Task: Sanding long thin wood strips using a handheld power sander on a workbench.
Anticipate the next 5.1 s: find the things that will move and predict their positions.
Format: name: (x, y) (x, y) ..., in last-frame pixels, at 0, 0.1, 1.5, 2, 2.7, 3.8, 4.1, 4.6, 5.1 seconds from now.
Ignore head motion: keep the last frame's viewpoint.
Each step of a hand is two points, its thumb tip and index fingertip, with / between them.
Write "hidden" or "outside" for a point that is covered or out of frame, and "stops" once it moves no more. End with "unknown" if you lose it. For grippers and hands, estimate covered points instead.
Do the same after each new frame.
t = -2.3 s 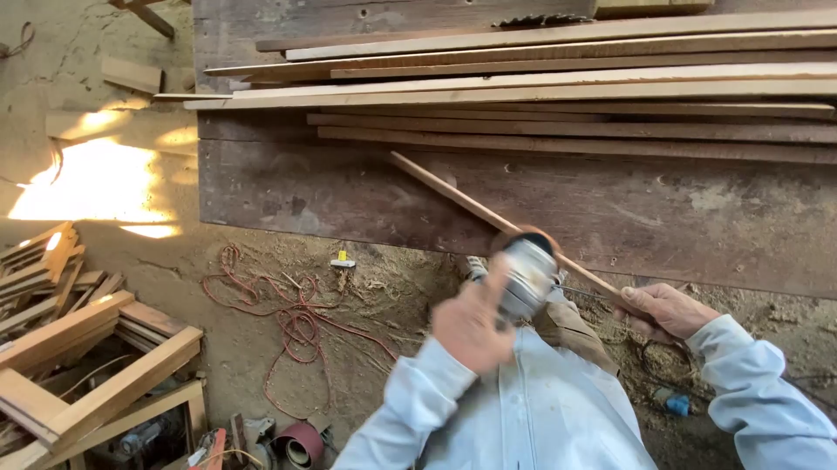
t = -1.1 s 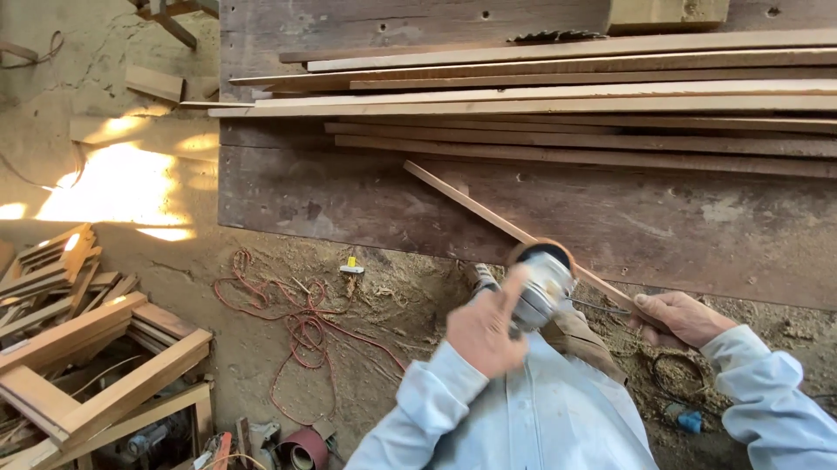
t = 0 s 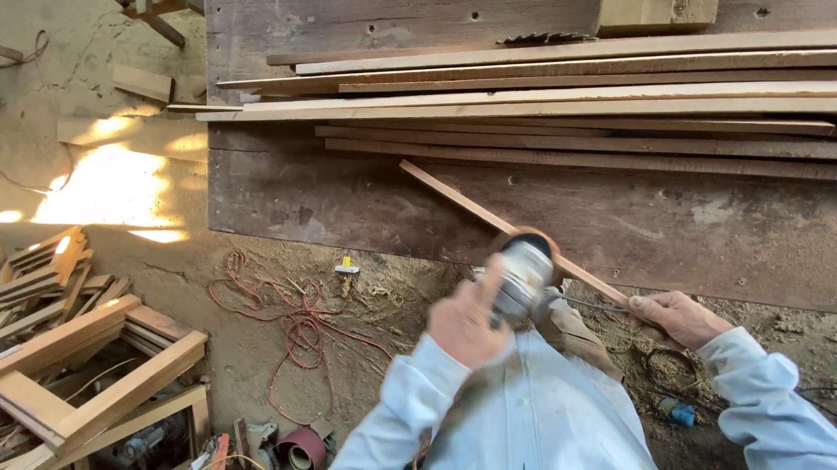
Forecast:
handheld power sander with orange disc: (522, 273) (488, 252) (324, 319) (332, 238) (485, 303) hidden hidden hidden (314, 362)
shorter thin wood strip: (526, 239) (527, 240) (469, 243) (479, 253) (479, 256) outside outside outside outside
left hand: (502, 322)/(497, 259) (472, 299)/(458, 234) (355, 345)/(289, 323) (346, 273)/(297, 232) (469, 354)/(462, 283) unknown
right hand: (631, 300)/(635, 331) (631, 299)/(636, 330) (577, 298)/(601, 336) (590, 301)/(609, 334) (580, 303)/(598, 335) outside outside outside (551, 169)/(556, 148)

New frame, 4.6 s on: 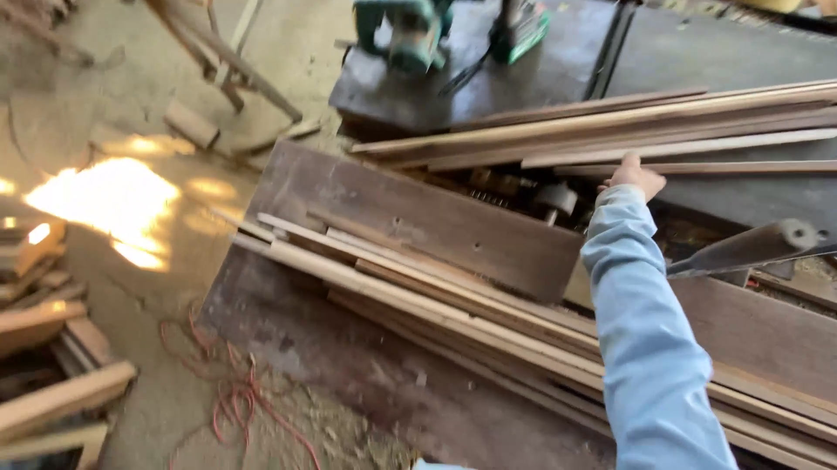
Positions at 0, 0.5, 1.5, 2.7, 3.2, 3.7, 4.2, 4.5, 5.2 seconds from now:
handheld power sander with orange disc: hidden outside (257, 464) (264, 388) outside (287, 389) (361, 448) outside (333, 407)
shorter thin wood strip: (700, 168) (666, 193) hidden hidden hidden hidden hidden hidden hidden
long thin wood strip: (536, 394) (552, 402) (518, 452) outside outside outside outside outside outside
right hand: (628, 157)/(651, 174) (517, 395)/(524, 381) (481, 459)/(499, 431) outside outside outside stops

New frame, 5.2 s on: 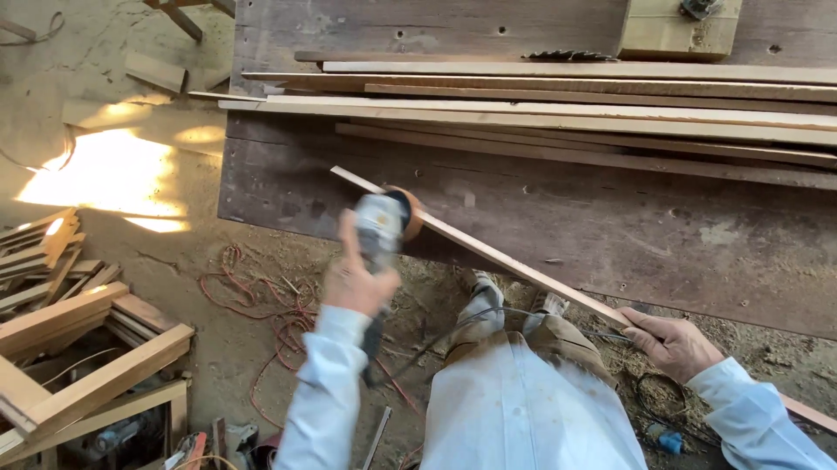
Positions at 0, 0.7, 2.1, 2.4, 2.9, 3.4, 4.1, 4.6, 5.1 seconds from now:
handheld power sander with orange disc: (379, 227) (359, 210) (402, 227) (523, 285) (337, 192) (432, 241) (536, 300) (369, 210) (477, 262)
left hand: (382, 267)/(346, 212) (365, 250)/(331, 190) (399, 275)/(370, 206) (508, 334)/(506, 268) (347, 228)/(310, 174) (427, 286)/(407, 226) (511, 351)/(524, 286) (372, 252)/(341, 192) (467, 305)/(452, 241)
right hand: (630, 336)/(621, 310) (636, 324)/(619, 322) (643, 316)/(625, 336) (638, 316)/(645, 353) (643, 318)/(654, 353) (642, 315)/(653, 351) (643, 314)/(648, 345) (647, 310)/(647, 348) (646, 309)/(658, 343)

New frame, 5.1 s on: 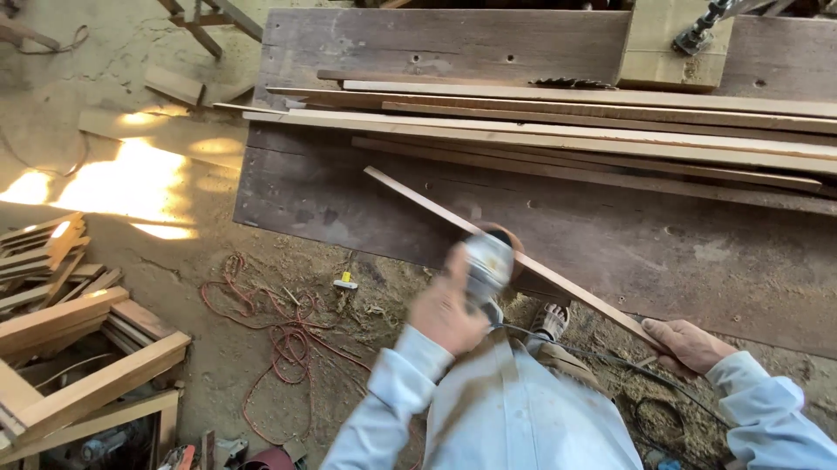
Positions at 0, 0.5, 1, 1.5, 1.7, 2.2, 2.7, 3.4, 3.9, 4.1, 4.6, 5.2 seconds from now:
handheld power sander with orange disc: (484, 266) (413, 219) (450, 243) (478, 267) (397, 216) (369, 208) (499, 279) (339, 199) (554, 232) (704, 276) (794, 422) (533, 284)
long thin wood strip: (591, 300) (595, 300) (590, 301) (592, 305) (592, 305) (592, 314) (593, 308) (592, 294) (625, 270) (625, 270) (595, 242) (579, 245)
left hand: (473, 307)/(461, 245) (410, 258)/(386, 200) (444, 286)/(426, 222) (472, 307)/(454, 246) (398, 257)/(371, 198) (379, 241)/(345, 189) (487, 322)/(479, 256) (355, 233)/(313, 184) (568, 286)/(523, 226) (657, 385)/(671, 308) (445, 218)/(435, 189) (448, 244)/(449, 225)
right hand: (644, 323)/(656, 356) (649, 320)/(665, 357) (650, 324)/(668, 363) (647, 333)/(662, 373) (644, 335)/(661, 383) (650, 337)/(665, 382) (649, 328)/(667, 373) (653, 328)/(661, 327) (549, 299)/(540, 286) (648, 317)/(637, 292) (748, 425)/(723, 418) (502, 314)/(536, 305)

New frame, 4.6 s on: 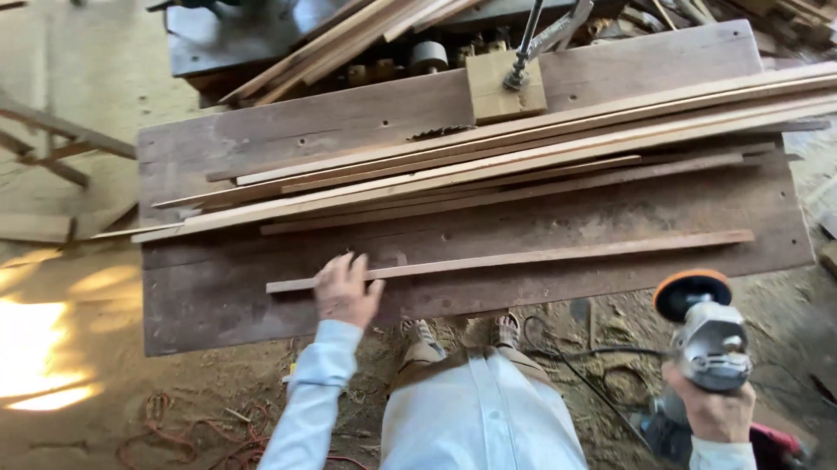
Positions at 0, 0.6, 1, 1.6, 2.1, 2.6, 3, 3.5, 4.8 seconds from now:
handheld power sander with orange disc: (710, 346) (478, 311) (537, 287) (760, 237) (593, 265) (750, 236) (707, 244) (560, 275) (607, 305)
long thin wood strip: (513, 257) (502, 264) (496, 270) (515, 269) (514, 266) (512, 268) (526, 262) (511, 265) (472, 306)
left hand: (379, 279)/(362, 256) (390, 302)/(385, 284) (390, 304)/(386, 289) (389, 305)/(387, 286) (389, 305)/(389, 285) (388, 305)/(387, 285) (395, 303)/(392, 285) (391, 302)/(390, 284) (331, 365)/(321, 362)
right hand: (684, 363)/(665, 366) (462, 349)/(488, 329) (522, 323)/(528, 313) (735, 261)/(745, 264) (586, 303)/(589, 293) (719, 259)/(729, 261) (689, 280)/(693, 280) (553, 305)/(560, 307) (593, 338)/(598, 334)

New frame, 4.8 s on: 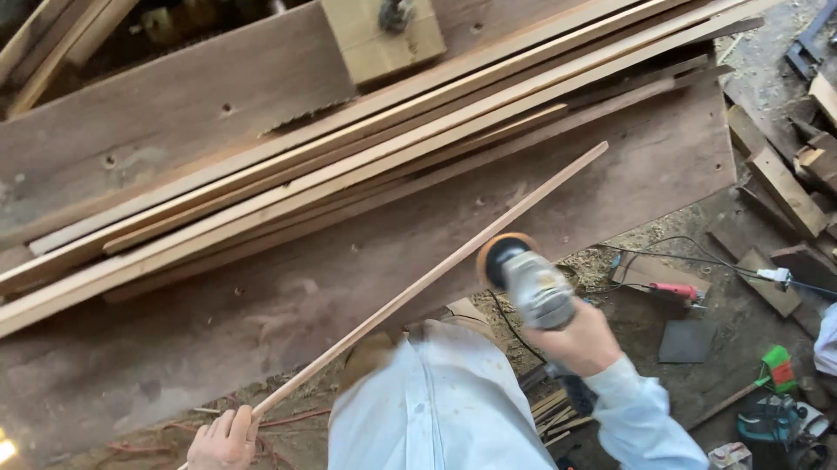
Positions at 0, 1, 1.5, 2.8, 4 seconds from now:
handheld power sander with orange disc: (536, 290) (630, 198) (452, 319) (540, 239) (561, 228)
left hand: (257, 412)/(246, 412) (257, 414)/(247, 416) (252, 413)/(244, 417) (269, 395)/(254, 402) (270, 395)/(252, 404)
right hand: (526, 334)/(530, 321) (614, 233)/(621, 228) (458, 358)/(477, 335) (527, 280)/(538, 277) (549, 276)/(557, 268)

